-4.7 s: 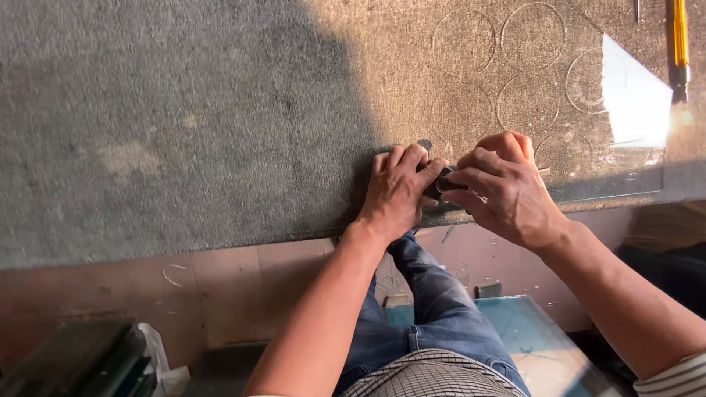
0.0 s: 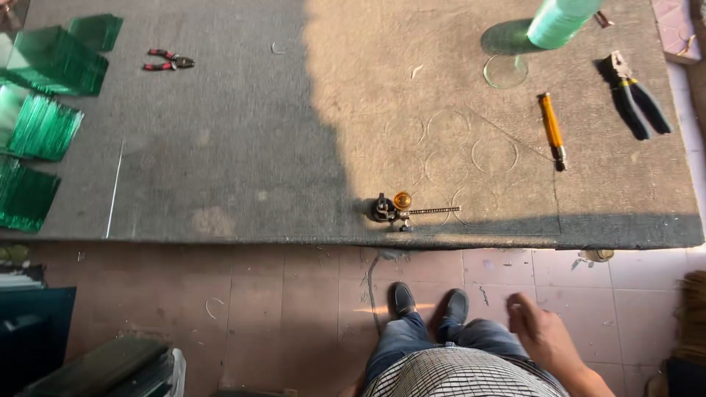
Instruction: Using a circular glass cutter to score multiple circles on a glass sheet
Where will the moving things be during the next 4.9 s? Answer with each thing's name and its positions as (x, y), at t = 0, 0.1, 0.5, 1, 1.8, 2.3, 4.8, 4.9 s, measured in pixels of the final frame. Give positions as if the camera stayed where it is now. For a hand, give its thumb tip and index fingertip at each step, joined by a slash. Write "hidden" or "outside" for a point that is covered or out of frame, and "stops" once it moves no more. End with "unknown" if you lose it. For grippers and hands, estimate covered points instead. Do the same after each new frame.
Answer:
thin oil swab stick: hidden (453, 269) (414, 241) (404, 250) (377, 214) (422, 197) (508, 183) (508, 183)
right hand: (512, 313)/(509, 307) (472, 298)/(472, 296) (424, 258)/(423, 256) (401, 278)/(401, 275) (367, 234)/(363, 237) (430, 188)/(429, 191) (436, 215)/(445, 215) (435, 224)/(441, 226)

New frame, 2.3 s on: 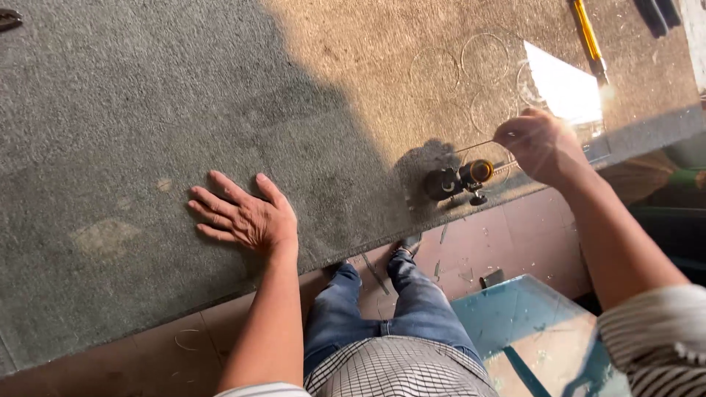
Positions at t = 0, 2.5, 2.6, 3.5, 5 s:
black circular glass cutter with orange knob: (461, 180) (466, 176) (464, 186) (436, 189) (463, 179)
thin oil swab stick: (472, 147) (564, 105) stops
right hand: (499, 136)/(492, 139) (504, 165)/(512, 161) (504, 176)/(510, 175) (443, 214)/(453, 206) (485, 165)/(525, 142)

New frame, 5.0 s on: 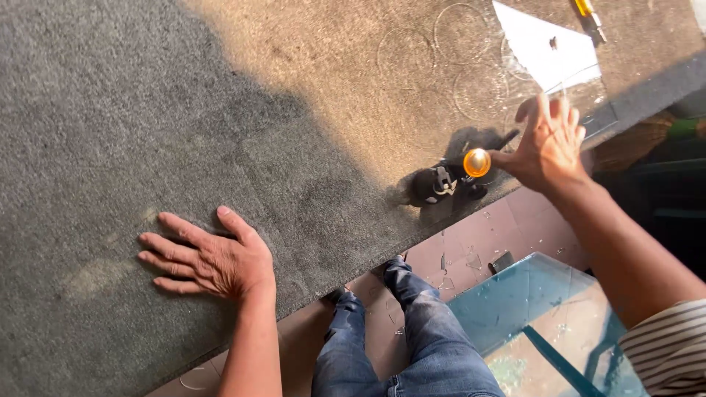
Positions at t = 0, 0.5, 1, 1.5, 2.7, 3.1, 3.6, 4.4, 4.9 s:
black circular glass cutter with orange knob: (458, 178) (456, 184) (455, 186) (428, 202) (368, 193) (304, 203) (301, 205) (340, 177) (407, 147)
yellow pen-style glass cutter: (588, 14) (588, 14) (588, 14) (588, 14) outside (460, 195) (441, 207) (597, 32) (605, 30)
left hand: (221, 210)/(160, 218) (223, 210)/(162, 216) (225, 210)/(165, 216) (442, 220)/(423, 171) (386, 211)/(372, 203) (329, 212)/(315, 211) (323, 214)/(322, 215) (358, 199)/(348, 187) (414, 173)/(405, 151)
right hand: (481, 157)/(523, 123) (483, 178)/(527, 150) (498, 174)/(532, 150) (419, 192)/(424, 177) outside (480, 214)/(478, 205) (460, 229)/(461, 222) (603, 67)/(610, 55) (445, 98)/(439, 105)

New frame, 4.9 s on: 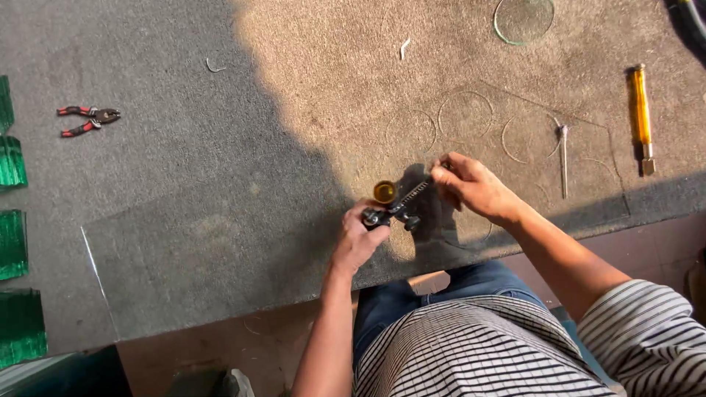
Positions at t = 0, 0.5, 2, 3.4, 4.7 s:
black circular glass cutter with orange knob: (390, 206) (376, 152) (375, 165) (357, 131) (385, 151)
left hand: (388, 228)/(387, 209) (365, 168)/(364, 144) (361, 163)/(349, 135) (369, 158)/(348, 131) (381, 159)/(350, 128)
right hand: (430, 173)/(431, 174) (426, 111)/(428, 121) (421, 180)/(419, 180) (346, 67)/(340, 66) (445, 140)/(449, 144)

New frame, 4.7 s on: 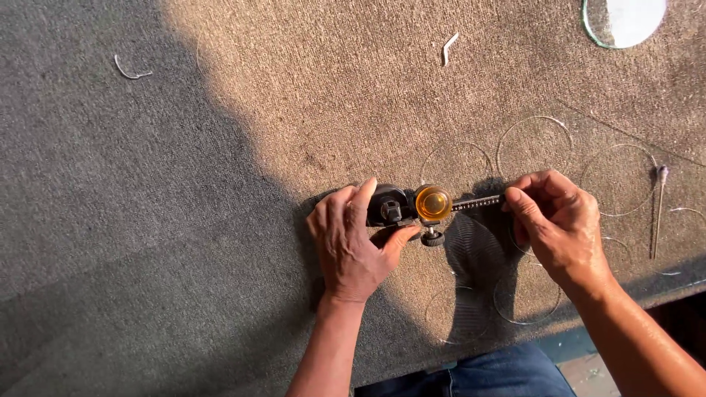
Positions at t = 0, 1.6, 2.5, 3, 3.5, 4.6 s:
black circular glass cutter with orange knob: (422, 208) (393, 210) (415, 218) (416, 198) (405, 217) (338, 248)
left hand: (421, 226)/(372, 180) (401, 223)/(375, 188) (267, 241)/(197, 240) unknown
right hand: (509, 190)/(513, 196) (378, 201)/(407, 202) (501, 213)/(500, 196) (477, 213)/(486, 210) (472, 206)/(472, 210) (357, 252)/(351, 244)

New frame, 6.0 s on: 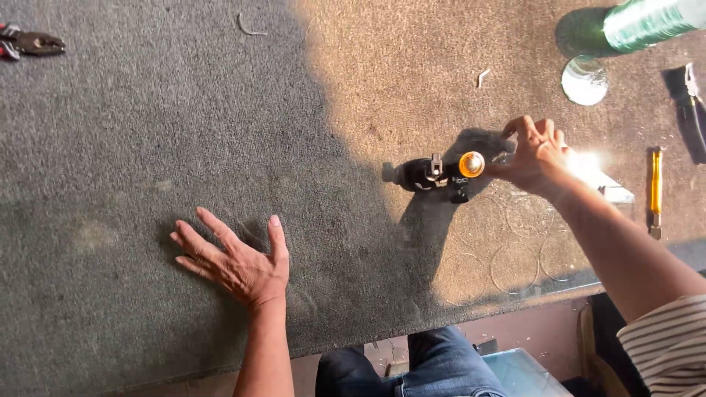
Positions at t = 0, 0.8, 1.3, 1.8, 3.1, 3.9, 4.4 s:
black circular glass cutter with orange knob: (450, 174) (443, 181) (427, 194) (423, 192) (310, 222) (325, 223) (458, 270)
yellow pen-style glass cutter: (656, 192) (656, 192) (656, 192) (656, 192) (470, 182) (614, 148) (639, 164)
left hand: (275, 221)/(199, 209) (278, 222)/(206, 212) (423, 194)/(418, 153) (407, 196)/(403, 169) (308, 232)/(315, 234) (342, 239)/(333, 232) (465, 300)/(461, 278)
right hand: (480, 169)/(511, 136) (465, 196)/(496, 168) (421, 173)/(431, 163) (431, 184)/(440, 175) (488, 207)/(488, 203) (614, 170)/(633, 158) (499, 247)/(498, 256)

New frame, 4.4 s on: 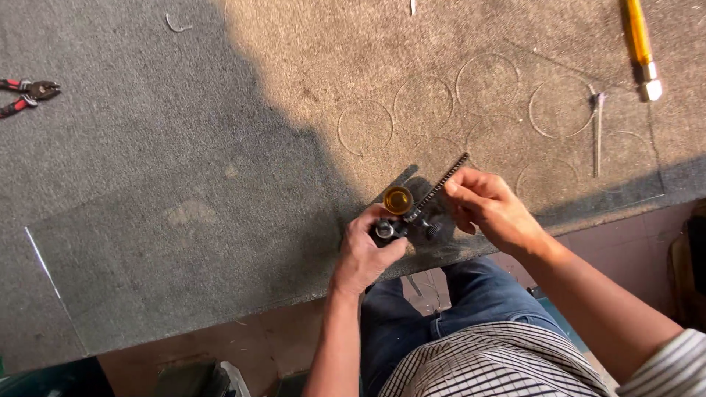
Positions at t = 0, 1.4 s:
black circular glass cutter with orange knob: (402, 215) (398, 187)
left hand: (408, 244)/(402, 222) (393, 196)/(367, 169)
right hand: (447, 186)/(448, 195) (472, 172)/(471, 170)

